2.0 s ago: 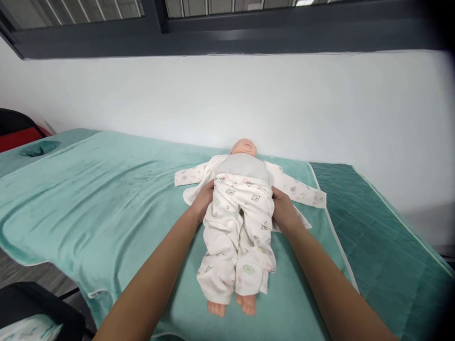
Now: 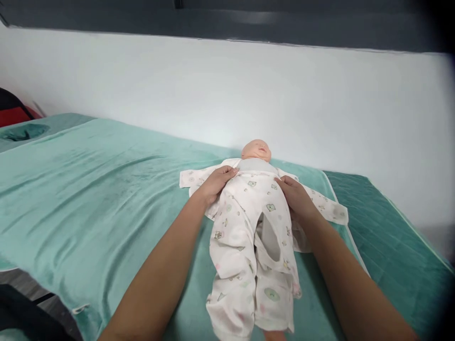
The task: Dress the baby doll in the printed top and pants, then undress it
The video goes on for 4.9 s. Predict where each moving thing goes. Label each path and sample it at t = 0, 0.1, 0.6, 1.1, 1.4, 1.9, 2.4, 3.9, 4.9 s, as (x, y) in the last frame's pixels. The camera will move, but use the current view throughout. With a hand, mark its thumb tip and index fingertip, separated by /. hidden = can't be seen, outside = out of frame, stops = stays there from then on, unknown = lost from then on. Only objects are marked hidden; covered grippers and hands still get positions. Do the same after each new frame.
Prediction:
left hand: (240, 170)/(235, 178) (239, 173)/(235, 179) (233, 182)/(234, 181) (235, 170)/(235, 172) (238, 167)/(236, 171) (234, 183)/(235, 179) (227, 183)/(228, 183) (239, 196)/(245, 183) (244, 191)/(247, 184)
right hand: (274, 178)/(282, 190) (276, 179)/(283, 190) (277, 183)/(279, 191) (261, 173)/(268, 177) (267, 164)/(275, 175) (272, 171)/(273, 177) (279, 186)/(278, 191) (279, 192)/(284, 192) (277, 202)/(269, 198)

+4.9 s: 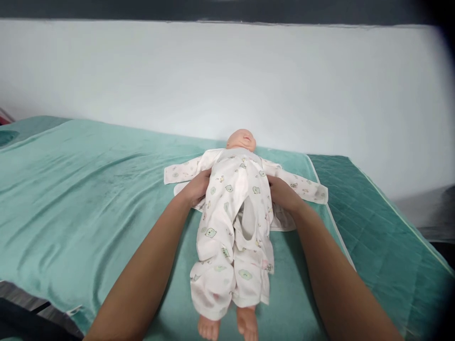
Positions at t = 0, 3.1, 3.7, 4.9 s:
left hand: (227, 181)/(230, 174) (223, 171)/(224, 173) (211, 164)/(215, 164) (231, 151)/(224, 154)
right hand: (260, 189)/(252, 186) (260, 177)/(255, 178) (267, 171)/(262, 169) (250, 155)/(256, 163)

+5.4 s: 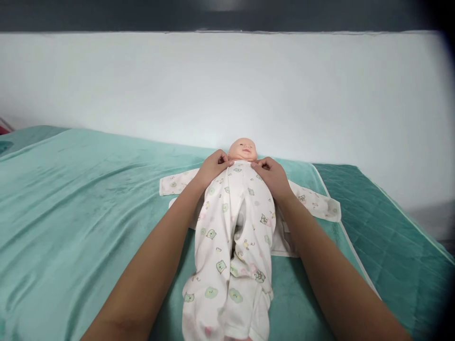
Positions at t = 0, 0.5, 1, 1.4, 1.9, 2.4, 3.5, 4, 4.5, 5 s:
white printed baby pants: (234, 242) (233, 239) (234, 235) (232, 262) (226, 273) (223, 267) (225, 274) (229, 285) (225, 286) (230, 283)
left hand: (233, 163)/(228, 164) (224, 171)/(233, 166) (205, 224)/(209, 207) (181, 337)/(186, 323) outside outside outside outside outside outside/(208, 338)
right hand: (254, 164)/(258, 170) (261, 172)/(254, 166) (280, 232)/(275, 211) outside outside outside outside outside outside outside

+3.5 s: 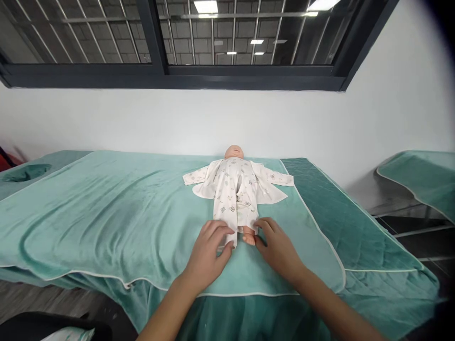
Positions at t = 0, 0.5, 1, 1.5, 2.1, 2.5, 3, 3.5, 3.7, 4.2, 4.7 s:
left hand: (229, 241)/(235, 234) (243, 226)/(247, 225) (247, 246)/(251, 240) (230, 223)/(233, 216) (214, 204)/(219, 197) (229, 193)/(231, 184) (231, 193)/(231, 189) unknown
right hand: (257, 234)/(253, 228) (259, 228)/(258, 231) (261, 247)/(257, 249) (255, 248)/(256, 250) (257, 205)/(251, 197) (254, 203)/(249, 192) (252, 204)/(248, 201) (255, 200)/(253, 197) (256, 200)/(254, 199) (255, 205)/(254, 207) (257, 203)/(257, 204)

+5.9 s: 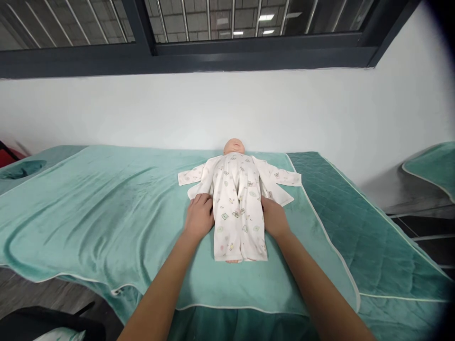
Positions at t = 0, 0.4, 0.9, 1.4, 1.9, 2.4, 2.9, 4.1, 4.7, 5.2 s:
white printed long-sleeved baby top: (266, 176) (265, 178) (266, 177) (267, 175) (263, 173) (240, 170) (234, 168) (235, 174) stops
left hand: (214, 206)/(216, 207) (199, 196)/(193, 191) (197, 193)/(190, 192) (197, 192)/(189, 193) (194, 190)/(194, 194) (195, 177)/(200, 180) (220, 166)/(226, 165) (236, 150)/(234, 151) (235, 150)/(234, 152) (235, 156)/(234, 151)
right hand: (257, 206)/(257, 209) (283, 190)/(281, 186) (275, 192)/(274, 192) (274, 180)/(276, 184) (269, 171)/(265, 167) (245, 155)/(244, 154) (237, 155)/(243, 157) (240, 150)/(238, 149) (236, 156)/(234, 154) (235, 158)/(235, 155)

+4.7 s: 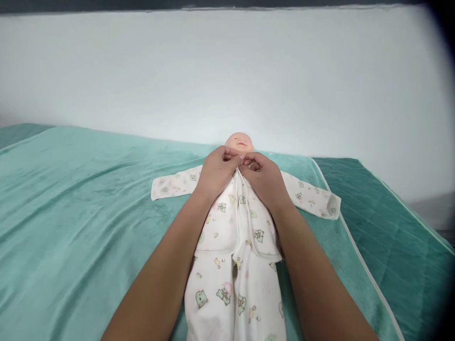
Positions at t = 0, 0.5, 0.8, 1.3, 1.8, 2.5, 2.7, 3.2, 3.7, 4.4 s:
left hand: (242, 156)/(240, 157) (241, 166)/(240, 156) (239, 169)/(241, 155) (236, 162)/(243, 164) (231, 165)/(243, 160) (231, 167)/(237, 158) (231, 167)/(239, 159) (232, 172)/(237, 174) (235, 178)/(236, 181) (234, 177)/(236, 182)
right hand: (243, 166)/(240, 161) (241, 170)/(241, 164) (242, 171)/(243, 164) (248, 165)/(245, 164) (250, 164)/(240, 164) (252, 169)/(236, 164) (243, 176)/(236, 162) (243, 190)/(244, 177) (244, 181)/(246, 180) (247, 175)/(245, 181)

